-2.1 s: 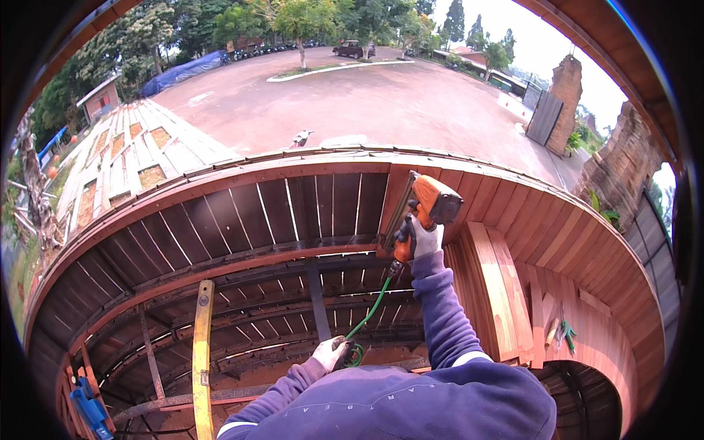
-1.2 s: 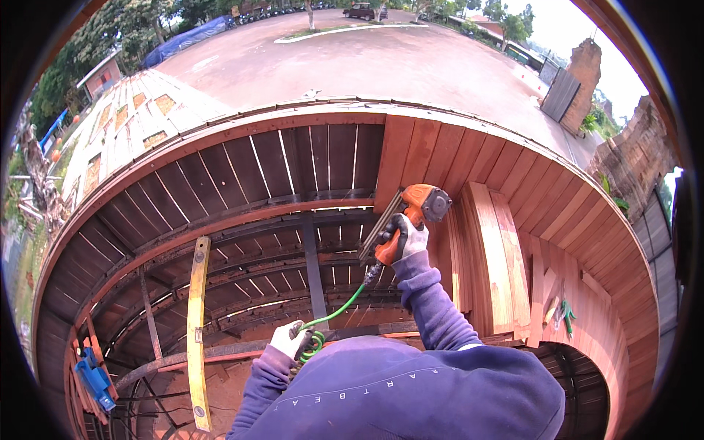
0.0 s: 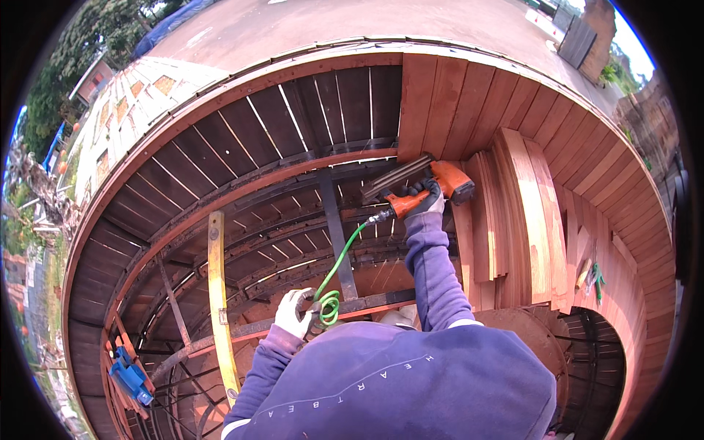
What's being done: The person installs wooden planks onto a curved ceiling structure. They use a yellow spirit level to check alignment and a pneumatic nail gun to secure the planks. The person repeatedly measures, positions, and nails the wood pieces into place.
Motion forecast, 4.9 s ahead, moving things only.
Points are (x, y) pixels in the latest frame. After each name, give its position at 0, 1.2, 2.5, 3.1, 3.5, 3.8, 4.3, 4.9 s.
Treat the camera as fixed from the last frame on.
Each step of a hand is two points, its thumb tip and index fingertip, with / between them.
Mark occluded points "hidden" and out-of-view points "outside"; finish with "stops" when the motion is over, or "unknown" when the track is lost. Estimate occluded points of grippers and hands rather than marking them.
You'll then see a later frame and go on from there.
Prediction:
orange pneumatic nail gun: (424, 187) (396, 192) (423, 227) (421, 262) (408, 300) (447, 347) (487, 426) outside
green coiled air hose: (327, 299) (311, 294) (314, 316) (394, 361) outside outside outside outside
left hand: (314, 307)/(311, 293) (298, 306)/(303, 304) (299, 301)/(298, 276) (383, 319)/(360, 303) (371, 350)/(364, 344) (409, 366)/(410, 353) (449, 395)/(446, 389) (514, 414)/(514, 407)
right hand: (427, 182)/(424, 185) (404, 192)/(397, 194) (426, 226)/(425, 230) (428, 280)/(426, 289) (437, 338)/(433, 330) (463, 386)/(468, 372) (499, 430)/(498, 428) outside

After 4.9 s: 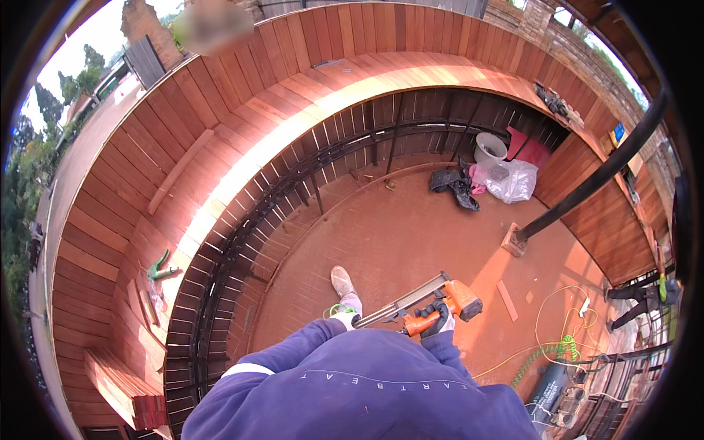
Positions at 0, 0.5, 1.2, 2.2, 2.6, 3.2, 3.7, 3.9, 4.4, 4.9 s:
orange pneumatic nail gun: (435, 305) (422, 187) (416, 77) (412, 47) (433, 62) (434, 90) (432, 131) (440, 142) (439, 172) (389, 207)
green coiled air hose: (544, 354) (544, 354) (375, 99) (402, 73) (413, 90) (526, 344) (526, 344) (526, 344) (480, 391) (421, 433)
gray strip of nails: hidden hidden hidden (340, 75) (344, 76) (315, 71) (372, 114) (398, 119) (412, 170) (355, 214)
left hand: (361, 333)/(358, 323) (347, 144)/(346, 138) (339, 73)/(329, 67) (342, 77)/(335, 73) (343, 78)/(336, 74) (318, 66)/(315, 66) (371, 108)/(370, 106) (394, 121)/(396, 113) (411, 175)/(406, 168) (362, 220)/(353, 215)
right hand: (436, 303)/(436, 303) (407, 199)/(408, 199) (411, 79)/(409, 78) (413, 45)/(410, 49) (431, 61)/(429, 62) (426, 88)/(424, 92) (419, 131)/(417, 136) (430, 147)/(430, 148) (436, 182)/(435, 186) (395, 218)/(380, 216)

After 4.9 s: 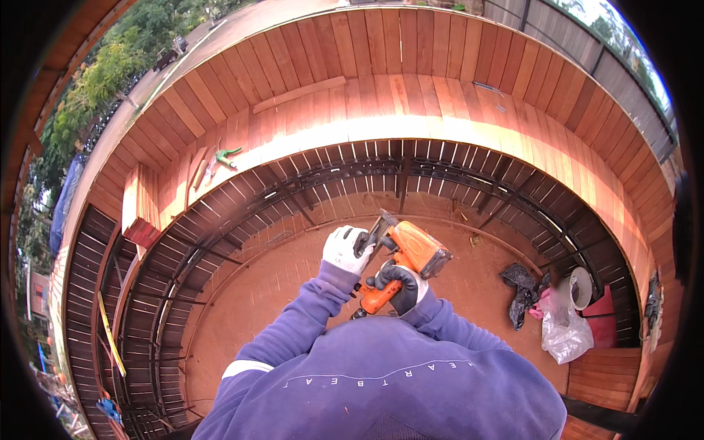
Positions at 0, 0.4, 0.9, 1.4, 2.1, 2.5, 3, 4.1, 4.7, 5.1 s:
orange pneumatic nail gun: (398, 258) (302, 283) (238, 297) (221, 283) (184, 302) (182, 291) (161, 308) (124, 284) stops
green coiled air hose: (271, 420) (224, 392) (216, 389) (219, 377) (197, 387) (233, 372) (201, 392) (149, 346) (138, 336) (116, 322)
gray strip of nails: (370, 238) (293, 271) (234, 291) (210, 277) hidden hidden hidden hidden hidden hidden
left hand: (371, 248)/(367, 237) (285, 273)/(282, 257) (231, 308)/(235, 316) (189, 387)/(202, 381) (186, 363)/(194, 350) (236, 350)/(241, 346) (195, 361)/(202, 361) (134, 331)/(135, 327) (130, 326)/(131, 325) (100, 307)/(103, 306)
right hand: (390, 271)/(384, 258) (313, 285)/(313, 286) (245, 299)/(244, 304) (233, 271)/(229, 276) (207, 311)/(200, 311) (196, 300)/(193, 299) (165, 306)/(167, 309) (128, 288)/(132, 290) (132, 289)/(134, 288) (135, 280)/(139, 273)

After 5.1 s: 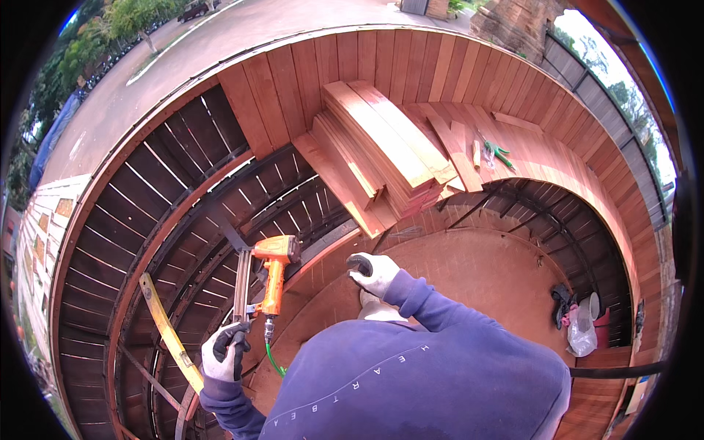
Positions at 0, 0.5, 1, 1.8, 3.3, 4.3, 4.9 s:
short reddish wooden plank: (342, 159) (343, 170) (332, 164) (334, 167) (222, 135) (228, 124) (244, 160)
left hand: (239, 339)/(244, 335) outside outside unknown
right hand: (351, 273)/(351, 260) (364, 223)/(367, 201) (354, 213)/(356, 199) (355, 200)/(360, 200) (310, 250)/(310, 237) (312, 248)/(310, 231) (295, 181)/(284, 161)

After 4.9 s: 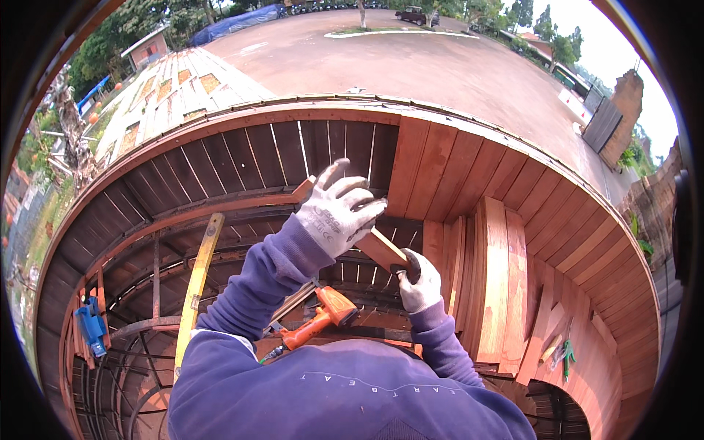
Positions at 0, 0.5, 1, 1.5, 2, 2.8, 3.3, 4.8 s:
short reddish wooden plank: (368, 239) (380, 252) (373, 159) (376, 161) stops
yellow spirit level: (195, 297) (195, 297) (195, 297) (195, 297) (195, 297) (198, 280) (121, 200) (358, 107)
left hand: (357, 225)/(373, 208) (355, 230)/(371, 214) (371, 180)/(369, 172) (377, 181)/(377, 176) (359, 193)/(352, 181) (207, 303)/(196, 297) (104, 179)/(113, 150) (368, 159)/(365, 151)
right hand: (398, 272)/(404, 248) (401, 276)/(383, 274) (366, 332)/(375, 319) (365, 333)/(377, 319) (368, 328)/(381, 315) (374, 326)/(385, 312) (369, 324)/(384, 310) (367, 330)/(384, 315)

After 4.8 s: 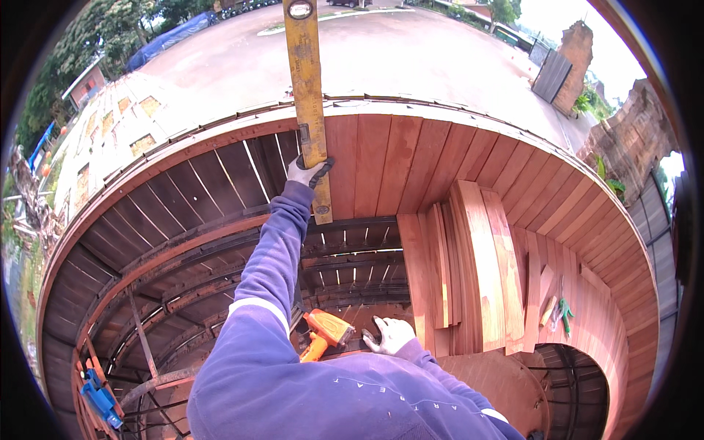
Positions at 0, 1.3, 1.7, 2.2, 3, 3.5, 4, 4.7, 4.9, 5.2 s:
yellow spirit level: (309, 108) (309, 90) (308, 92) (309, 90) (308, 89) (306, 97) stops
left hand: (328, 162)/(323, 153) (334, 172)/(328, 160) (332, 186)/(328, 174) (335, 201)/(327, 187) (334, 200)/(328, 191) (330, 202)/(325, 195) stops
right hand: (366, 338)/(378, 318) (358, 128)/(358, 97) (358, 137)/(356, 103) (359, 137)/(356, 103) (359, 142)/(356, 104) (357, 141)/(352, 105) stops

